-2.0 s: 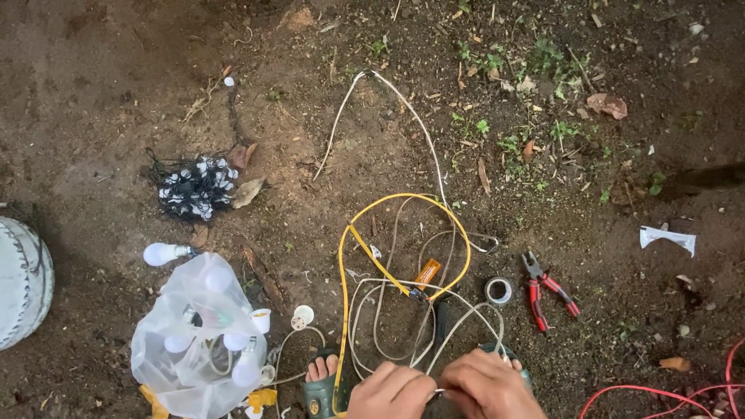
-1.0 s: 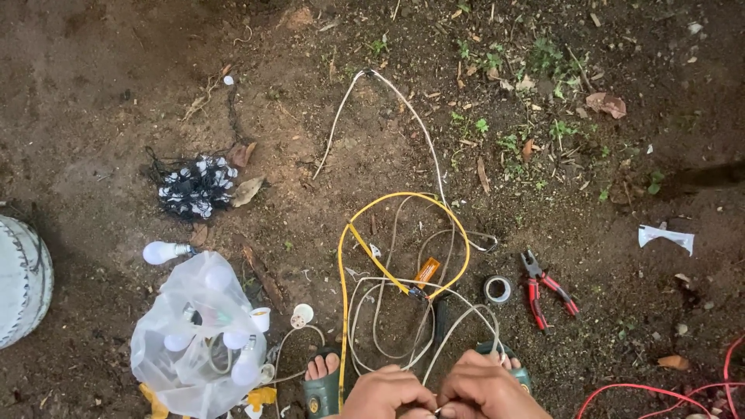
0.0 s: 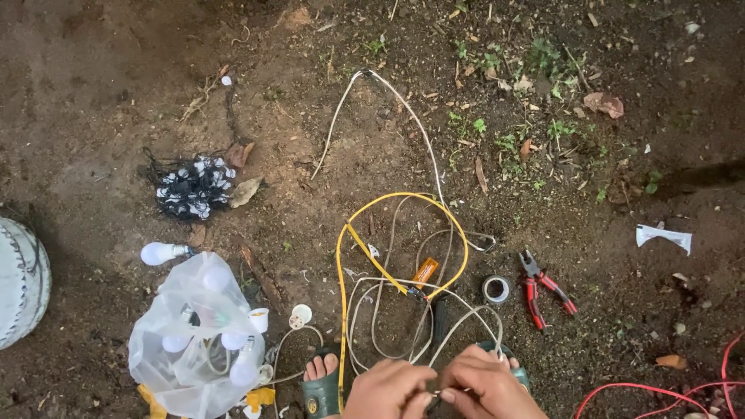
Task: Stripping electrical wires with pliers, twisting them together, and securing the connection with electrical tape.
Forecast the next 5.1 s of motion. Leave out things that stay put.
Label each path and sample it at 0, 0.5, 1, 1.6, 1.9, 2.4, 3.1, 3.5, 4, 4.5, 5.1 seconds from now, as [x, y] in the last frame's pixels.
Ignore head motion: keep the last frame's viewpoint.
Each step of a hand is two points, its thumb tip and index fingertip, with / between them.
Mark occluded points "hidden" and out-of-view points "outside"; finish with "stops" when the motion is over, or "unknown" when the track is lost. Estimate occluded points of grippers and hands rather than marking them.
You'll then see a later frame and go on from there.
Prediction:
left hand: [423, 394]/[428, 382] [418, 401]/[424, 365] [416, 399]/[420, 380] [420, 408]/[417, 404] [435, 390]/[425, 396] [416, 401]/[420, 402] [429, 404]/[420, 395] [429, 405]/[418, 398] [423, 380]/[418, 391] [434, 413]/[414, 404] [433, 394]/[418, 399]
right hand: [441, 394]/[451, 400] [432, 402]/[446, 408] [434, 397]/[442, 401] [437, 399]/[443, 401] [439, 393]/[447, 401] [436, 396]/[446, 396] [436, 393]/[445, 398] [434, 395]/[440, 394] [437, 391]/[439, 389] [434, 393]/[439, 397] [431, 395]/[438, 395]

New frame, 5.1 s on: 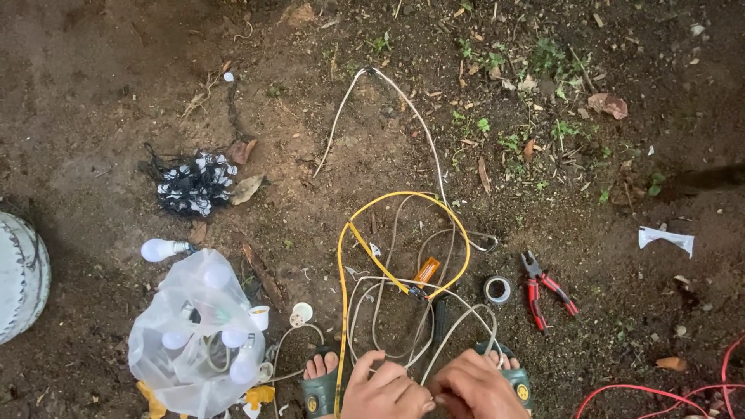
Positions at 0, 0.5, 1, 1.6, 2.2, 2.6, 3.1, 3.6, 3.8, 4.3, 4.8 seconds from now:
left hand: [434, 394]/[418, 400] [432, 385]/[416, 395] [438, 390]/[420, 394] [415, 395]/[426, 397] [413, 392]/[423, 396] [416, 397]/[415, 391] [421, 398]/[414, 392] [422, 386]/[411, 389] [408, 380]/[406, 382] [421, 395]/[412, 396] [409, 397]/[405, 397]

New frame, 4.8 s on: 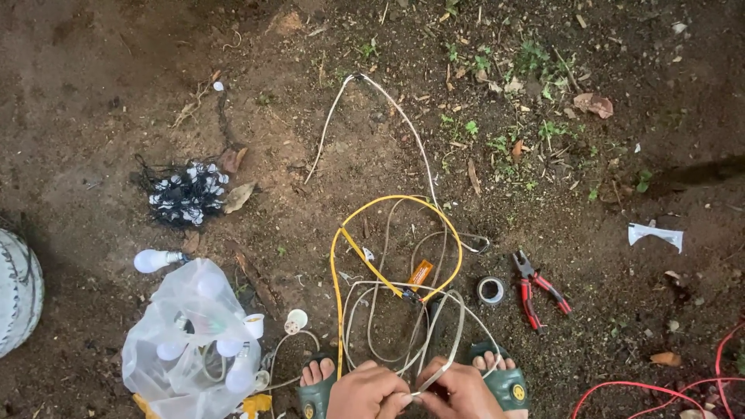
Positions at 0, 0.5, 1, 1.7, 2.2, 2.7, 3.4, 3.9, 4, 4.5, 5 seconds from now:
black electrical tape roll: [490, 290] [490, 290] [490, 290] [490, 290] [490, 290] [490, 290] [490, 290] [490, 290] [488, 290] [471, 311] [436, 386]
white electrical wire: [384, 283] [384, 282] [385, 284] [384, 296] stops
left hand: [405, 400]/[401, 400] [408, 395]/[400, 401] [412, 394]/[400, 397] [404, 393]/[403, 389] [406, 399]/[403, 394] [406, 403]/[398, 400] [404, 406]/[396, 406] [379, 388]/[380, 366] [383, 389]/[383, 368] [398, 382]/[399, 360] [419, 389]/[427, 350]
right hand: [418, 399]/[425, 392] [413, 397]/[423, 394] [422, 393]/[438, 394] [422, 392]/[433, 405] [423, 395]/[435, 402] [422, 398]/[436, 405] [419, 401]/[433, 405] [489, 309]/[489, 296] [497, 309]/[498, 293] [482, 327]/[476, 319] [467, 384]/[456, 388]

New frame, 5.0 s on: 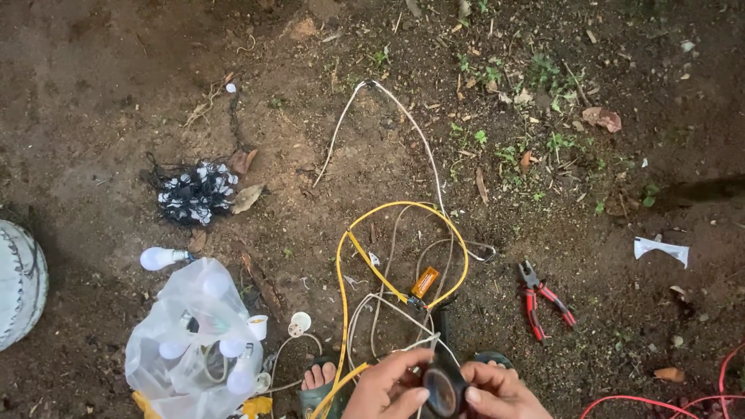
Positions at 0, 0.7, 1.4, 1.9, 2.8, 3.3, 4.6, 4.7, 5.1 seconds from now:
black electrical tape roll: [443, 389] [436, 393] [428, 392] [432, 394] [436, 407] [434, 404] stops
left hand: [423, 393]/[431, 354] [420, 401]/[429, 359] [423, 400]/[430, 364] [416, 393]/[426, 368] [438, 399]/[444, 376] [438, 394]/[441, 371] [423, 393]/[439, 377] stops
right hand: [469, 390]/[457, 394] [449, 417]/[440, 406] [443, 414]/[436, 399] [444, 407]/[441, 386] [455, 393]/[448, 394] [466, 385]/[460, 389] [445, 405]/[446, 393] [443, 403]/[444, 400] [447, 396]/[448, 411]

